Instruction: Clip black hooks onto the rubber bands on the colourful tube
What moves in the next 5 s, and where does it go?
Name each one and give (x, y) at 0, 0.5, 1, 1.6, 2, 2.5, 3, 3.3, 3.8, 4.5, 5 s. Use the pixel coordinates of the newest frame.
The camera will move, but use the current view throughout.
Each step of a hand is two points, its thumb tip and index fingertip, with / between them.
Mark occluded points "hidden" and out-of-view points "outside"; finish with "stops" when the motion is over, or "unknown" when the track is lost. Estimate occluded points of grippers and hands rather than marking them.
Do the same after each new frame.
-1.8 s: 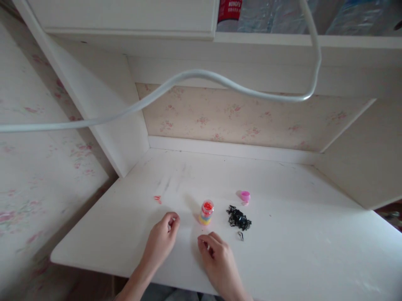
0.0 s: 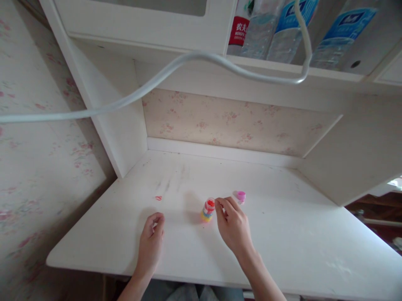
red rubber band: (159, 196) (159, 196) (159, 196) (159, 198) (164, 197) (206, 197) hidden hidden hidden hidden hidden
red rubber band: (159, 199) (159, 199) (159, 199) (159, 199) (159, 199) (159, 199) (159, 199) (159, 199) (159, 199) (172, 218) (212, 199)
left hand: (164, 218)/(164, 217) (166, 218)/(165, 217) (166, 218)/(165, 217) (158, 198)/(158, 199) (162, 196)/(163, 199) (205, 196)/(205, 197) (211, 198)/(214, 196) (190, 203)/(191, 201) (156, 223)/(156, 223) (159, 223)/(158, 223) (163, 224)/(162, 223)
right hand: (219, 204)/(214, 204) (211, 207)/(208, 207) (213, 201)/(208, 207) (222, 238)/(220, 250) (221, 243)/(220, 255) (223, 242)/(222, 256) (224, 243)/(222, 255) (222, 242)/(218, 254) (165, 212)/(164, 202) (177, 217)/(174, 221) (216, 198)/(213, 200)

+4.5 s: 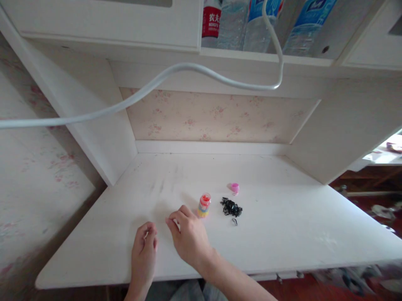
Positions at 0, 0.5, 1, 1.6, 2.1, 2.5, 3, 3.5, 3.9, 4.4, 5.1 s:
red rubber band: (167, 220) (206, 195) hidden hidden hidden hidden hidden hidden hidden hidden hidden
black rubber band: (234, 222) (234, 222) (234, 222) (234, 222) (234, 222) (234, 222) (234, 222) (235, 222) (226, 210) (206, 196) hidden
left hand: (155, 227)/(155, 227) (159, 227)/(158, 226) (159, 229)/(160, 227) (159, 229)/(160, 227) (160, 229)/(161, 227) (160, 228)/(161, 228) (160, 228)/(161, 227) (168, 228)/(167, 228) (169, 228)/(169, 227) (166, 229)/(167, 227) (217, 231)/(220, 231)
right hand: (171, 218)/(169, 222) (209, 193)/(206, 196) (221, 206)/(205, 197) (220, 205)/(207, 204) (222, 203)/(205, 201) (223, 203)/(204, 204) (224, 196)/(210, 194) (241, 226)/(236, 225) (232, 210)/(226, 211) (210, 196)/(207, 198) (239, 218)/(235, 217)

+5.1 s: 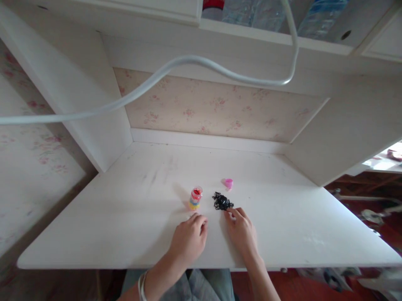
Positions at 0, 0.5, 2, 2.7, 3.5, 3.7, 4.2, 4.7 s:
black rubber band: hidden hidden (211, 218) (208, 227) (206, 223) (205, 222) (196, 193) (199, 187)
black rubber band: hidden (233, 210) (231, 210) (204, 189) (200, 189) (200, 189) (200, 189) hidden
left hand: (204, 225)/(208, 225) (213, 211)/(218, 211) (191, 193)/(194, 189) (201, 227)/(206, 227) (199, 224)/(205, 224) (199, 222)/(205, 223) (194, 202)/(195, 196) (195, 194)/(198, 187)
right hand: (228, 213)/(225, 212) (236, 211)/(232, 214) (234, 214)/(230, 218) (208, 192)/(204, 192) (214, 194)/(211, 197) (218, 203)/(215, 206) (215, 211)/(211, 203) (215, 211)/(212, 201)

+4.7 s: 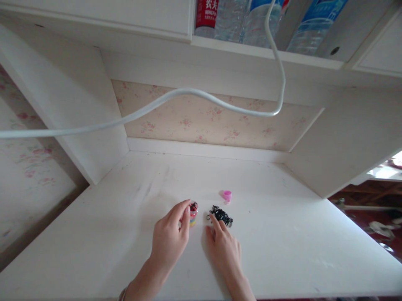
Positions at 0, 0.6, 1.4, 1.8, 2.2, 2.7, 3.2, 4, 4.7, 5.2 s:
black rubber band: (209, 217) (206, 217) (190, 207) hidden hidden hidden hidden hidden hidden hidden
black rubber band: hidden hidden hidden hidden hidden hidden hidden (212, 218) (202, 215) (193, 206)
left hand: (189, 212)/(192, 203) (170, 244)/(171, 239) (169, 246)/(172, 241) (170, 248)/(172, 243) (171, 248)/(174, 242) (172, 248)/(175, 243) (175, 251)/(178, 244) (207, 231)/(212, 229) (198, 223)/(200, 222) (189, 209)/(191, 206)
right hand: (212, 228)/(209, 217) (207, 220)/(204, 222) (193, 207)/(190, 208) (198, 212)/(193, 205) (194, 213)/(190, 205) (192, 209)/(189, 210) (208, 210)/(199, 208) (233, 229)/(229, 228) (239, 227)/(236, 228) (240, 227)/(236, 229)

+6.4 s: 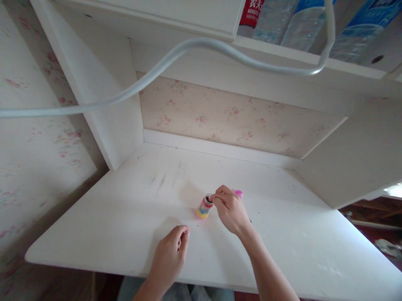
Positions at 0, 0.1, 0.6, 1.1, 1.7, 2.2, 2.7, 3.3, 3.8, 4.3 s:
black rubber band: hidden hidden hidden hidden (238, 220) (247, 216) (244, 219) (210, 197) hidden hidden
black rubber band: hidden hidden hidden hidden hidden hidden (224, 216) (220, 220) (217, 225) (213, 196)
left hand: (187, 232)/(190, 231) (187, 233)/(191, 232) (188, 234)/(191, 235) (190, 234)/(192, 235) (228, 227)/(230, 225) (223, 221)/(229, 220) (221, 221)/(224, 222) (213, 227)/(215, 229) (212, 225)/(218, 226) (212, 204)/(214, 203)
right hand: (216, 197)/(208, 205) (216, 198)/(208, 207) (216, 198)/(211, 208) (238, 217)/(237, 211) (241, 220)/(236, 224) (253, 220)/(249, 220) (249, 221)/(243, 218) (215, 199)/(211, 198) (235, 232)/(234, 227) (235, 228)/(231, 226)

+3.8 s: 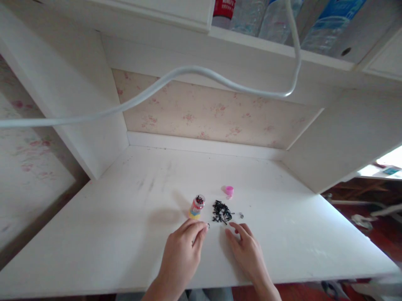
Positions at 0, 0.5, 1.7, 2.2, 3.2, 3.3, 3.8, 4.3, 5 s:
black rubber band: (208, 226) (202, 197) hidden hidden hidden hidden hidden hidden hidden
black rubber band: (225, 223) (225, 221) (224, 208) (200, 199) hidden hidden hidden hidden hidden
left hand: (203, 227)/(209, 226) (201, 205)/(204, 204) (173, 237)/(174, 235) (172, 239)/(174, 235) (223, 231)/(224, 229) (222, 228)/(224, 227) (220, 226)/(224, 224) (226, 224)/(225, 222) (221, 226)/(225, 222)
right hand: (228, 229)/(227, 224) (228, 225)/(224, 223) (226, 213)/(222, 213) (205, 198)/(201, 200) (242, 221)/(242, 214) (243, 220)/(241, 216) (246, 222)/(241, 220) (245, 222)/(242, 221) (246, 215)/(243, 214)

